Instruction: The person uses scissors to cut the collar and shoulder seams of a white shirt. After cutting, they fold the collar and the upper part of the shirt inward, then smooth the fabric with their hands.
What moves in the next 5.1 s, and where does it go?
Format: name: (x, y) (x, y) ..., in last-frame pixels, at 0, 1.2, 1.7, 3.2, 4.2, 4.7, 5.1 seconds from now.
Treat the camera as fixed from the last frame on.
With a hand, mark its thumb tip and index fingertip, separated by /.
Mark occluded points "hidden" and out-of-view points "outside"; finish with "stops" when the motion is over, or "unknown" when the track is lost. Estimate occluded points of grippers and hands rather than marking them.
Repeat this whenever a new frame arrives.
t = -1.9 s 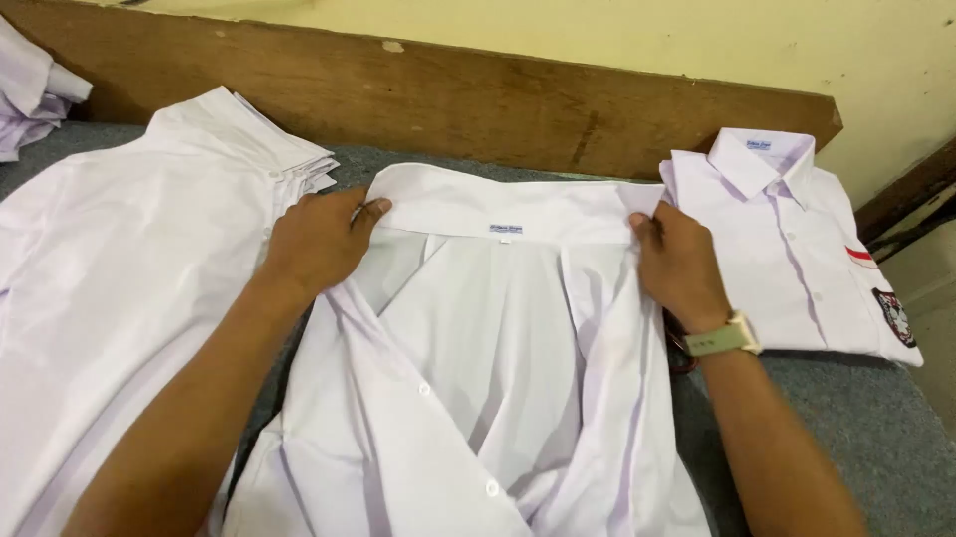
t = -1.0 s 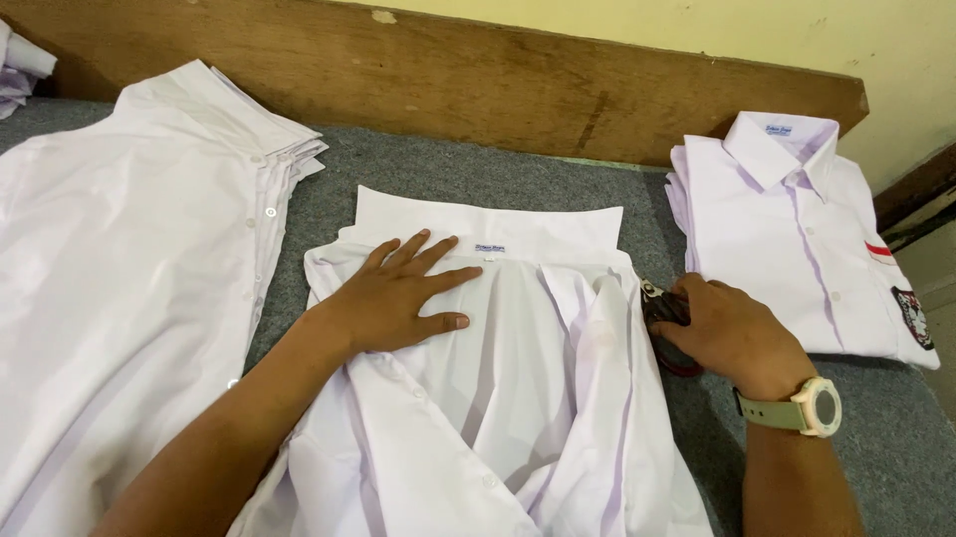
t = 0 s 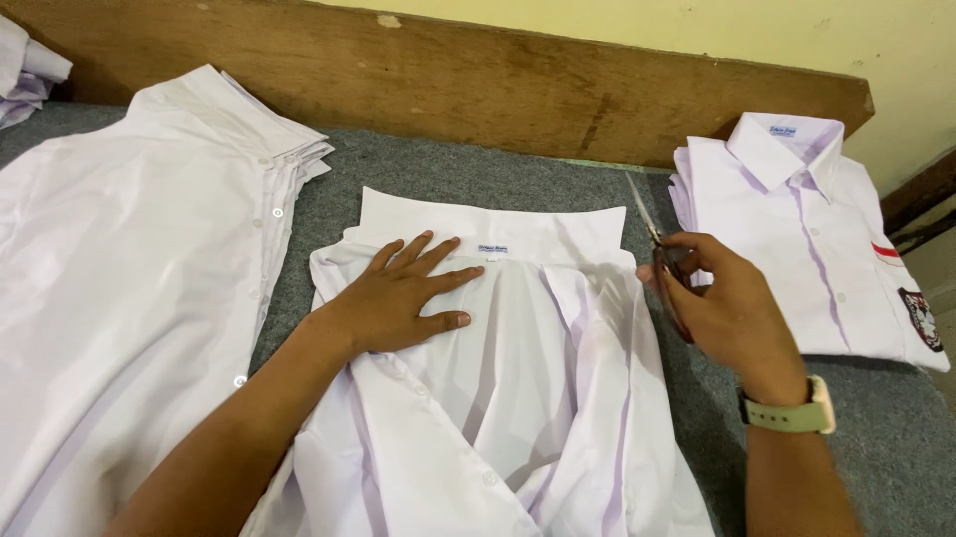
scissors with dark red handles: (662, 254) (570, 275) (566, 280) (573, 272) (598, 262) (662, 234) (650, 233)
left hand: (466, 318)/(479, 272) (357, 245)/(367, 212) (356, 243)/(368, 216) (443, 299)/(450, 267) (492, 253)/(496, 241) (404, 219)/(380, 178) (359, 254)/(348, 229)
right hand: (645, 265)/(656, 253) (574, 299)/(578, 262) (572, 300)/(571, 263) (577, 297)/(584, 257) (600, 284)/(609, 246) (650, 240)/(670, 222) (619, 259)/(658, 226)

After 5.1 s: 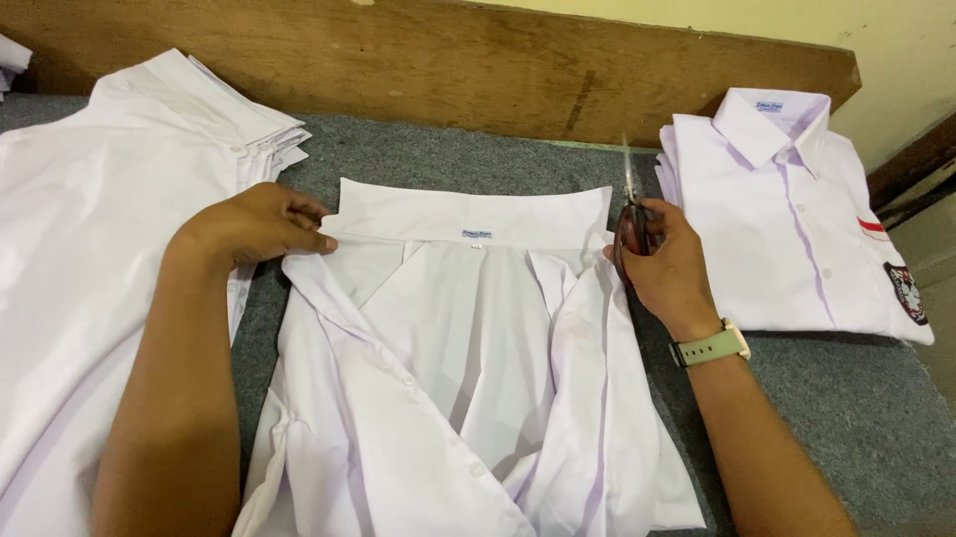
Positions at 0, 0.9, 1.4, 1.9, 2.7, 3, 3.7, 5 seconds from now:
white unbuttoned shirt: (471, 370) (465, 368) (478, 373) (476, 379) (476, 373) (476, 374) (474, 374) (469, 350)
scissors with dark red handles: (633, 213) (622, 192) (637, 204) (564, 256) (575, 255) (579, 238) (555, 253) (624, 192)
left hand: (334, 244)/(323, 219) (298, 215)/(335, 223) (493, 300)/(494, 264) (478, 272)/(483, 257) (435, 210)/(446, 156) (467, 280)/(474, 234) (440, 230)/(443, 237) (356, 193)/(319, 128)
right hand: (603, 240)/(641, 206) (622, 215)/(621, 172) (609, 220)/(637, 182) (575, 276)/(563, 239) (579, 275)/(572, 239) (583, 263)/(581, 223) (565, 272)/(559, 235) (618, 217)/(638, 180)

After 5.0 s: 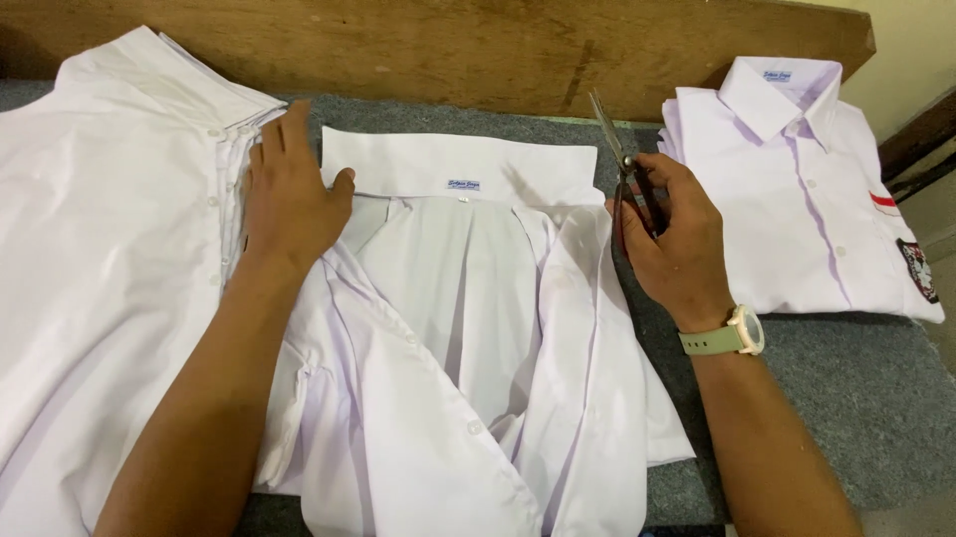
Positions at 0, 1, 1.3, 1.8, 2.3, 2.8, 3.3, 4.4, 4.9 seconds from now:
scissors with dark red handles: (627, 172) (690, 352) (678, 389) (672, 385) (665, 378) (669, 380) (668, 378) (701, 383) (635, 311)
left hand: (344, 176)/(302, 107) (592, 316)/(594, 322) (589, 324)/(605, 323) (596, 321)/(594, 325) (589, 316)/(591, 324) (589, 316)/(590, 326) (590, 317)/(590, 323) (589, 314)/(594, 287) (358, 235)/(295, 271)
right hand: (621, 199)/(643, 159) (704, 395)/(698, 336) (692, 429)/(683, 371) (685, 425)/(682, 371) (678, 418)/(674, 361) (685, 421)/(679, 366) (683, 418)/(676, 363) (697, 423)/(710, 363) (590, 343)/(640, 302)

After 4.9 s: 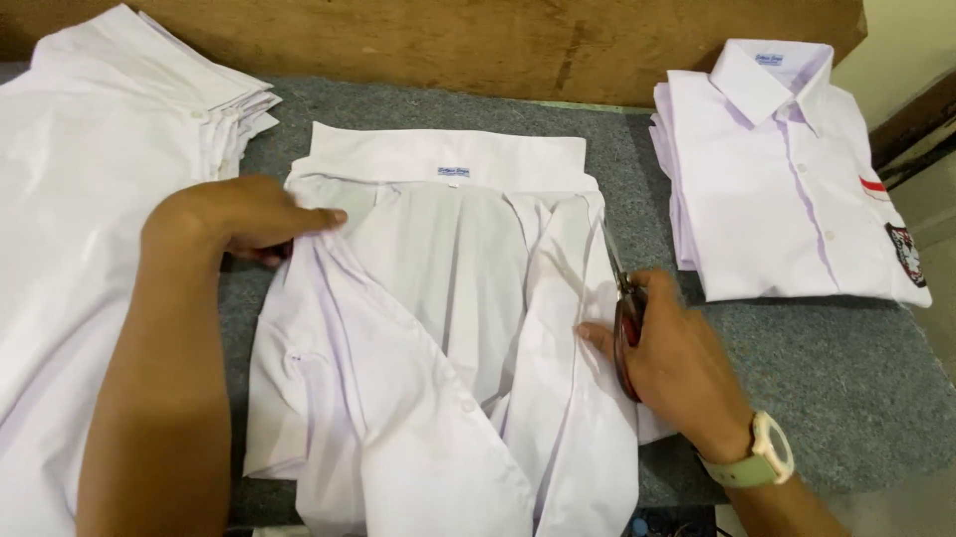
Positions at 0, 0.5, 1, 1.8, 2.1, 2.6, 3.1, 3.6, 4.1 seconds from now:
white unbuttoned shirt: (448, 336) (492, 265) (490, 278) (457, 265) (456, 257) stops
scissors with dark red handles: (626, 295) (682, 102) (594, 166) (576, 188) (604, 178) (657, 307) (644, 310) (630, 302) (625, 300)
left hand: (347, 221)/(283, 256) (306, 26)/(286, 42) (450, 308)/(427, 210) (208, 174)/(206, 65) (490, 293)/(514, 269) (557, 280)/(575, 273) (568, 271)/(564, 278) stops
right hand: (581, 328)/(631, 287) (658, 124)/(691, 88) (570, 184)/(601, 148) (556, 205)/(580, 177) (576, 201)/(604, 168) (657, 346)/(656, 309) (657, 340)/(644, 300) (641, 331)/(628, 294) (636, 329)/(623, 287)

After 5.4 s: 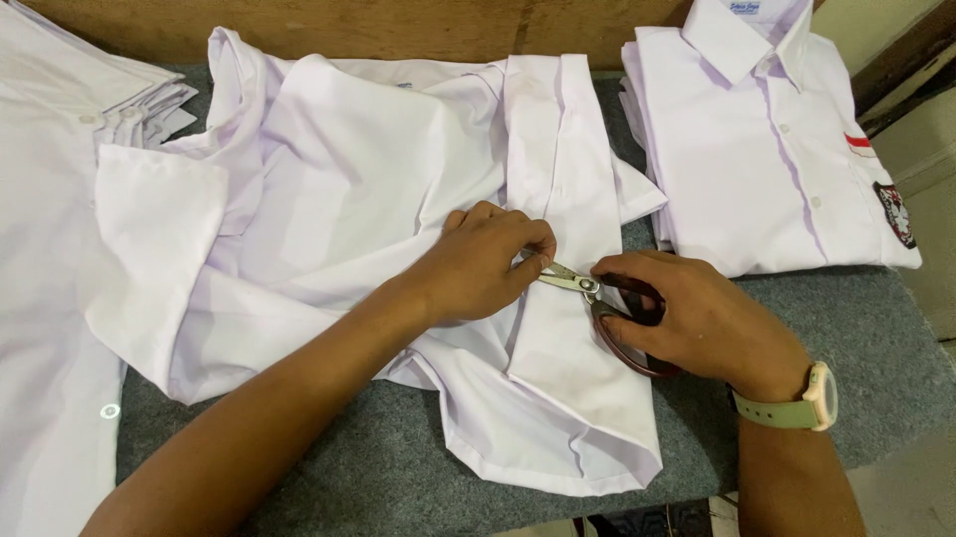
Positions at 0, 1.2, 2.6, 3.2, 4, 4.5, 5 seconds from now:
scissors with dark red handles: (595, 289) (582, 281) (569, 281) (577, 283) (626, 282) (621, 292) (617, 290)
left hand: (541, 257)/(546, 268) (542, 242)/(545, 262) (538, 239)/(544, 263) (536, 234)/(535, 251) (528, 269)/(538, 256) (529, 262)/(541, 260) (531, 253)/(530, 264)
right hand: (608, 324)/(593, 276) (592, 314)/(583, 268) (576, 315)/(568, 263) (586, 319)/(575, 265) (645, 319)/(623, 276) (637, 326)/(616, 281) (635, 322)/(615, 277)

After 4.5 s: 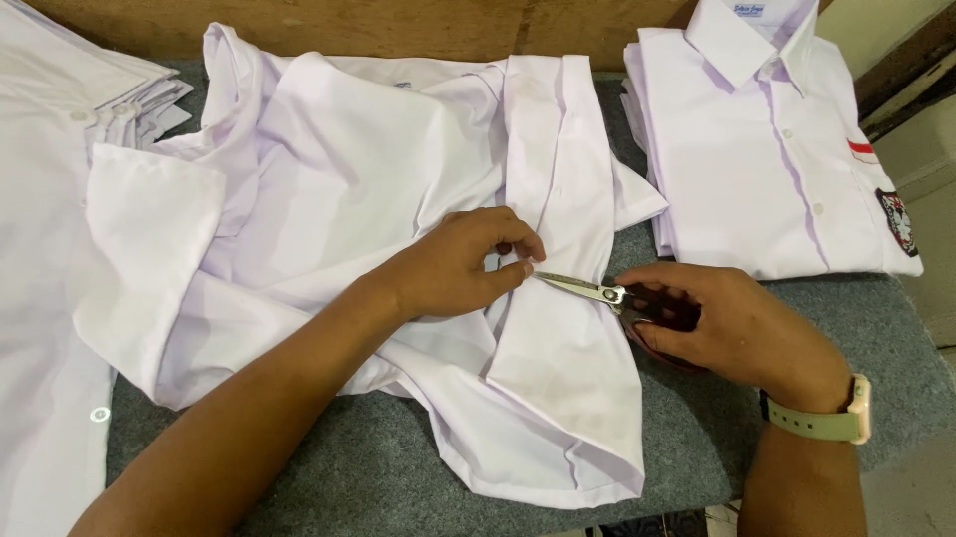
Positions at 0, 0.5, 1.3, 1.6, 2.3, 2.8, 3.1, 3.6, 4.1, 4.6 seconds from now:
scissors with dark red handles: (620, 298) (616, 296) (603, 294) (603, 295) (608, 298) (608, 294) (607, 289) (613, 268) stops
left hand: (527, 268)/(539, 266) (530, 258)/(528, 269) (531, 260)/(528, 268) (528, 264)/(527, 270) (521, 270)/(531, 272) (518, 274)/(528, 274) (527, 280)/(531, 277) (540, 272)/(541, 255) (551, 272)/(558, 251) (549, 268)/(558, 251)
right hand: (636, 333)/(615, 287) (634, 329)/(615, 283) (621, 326)/(603, 282) (620, 327)/(604, 282) (629, 330)/(607, 285) (629, 326)/(607, 281) (632, 321)/(611, 274) (634, 292)/(621, 250) stops

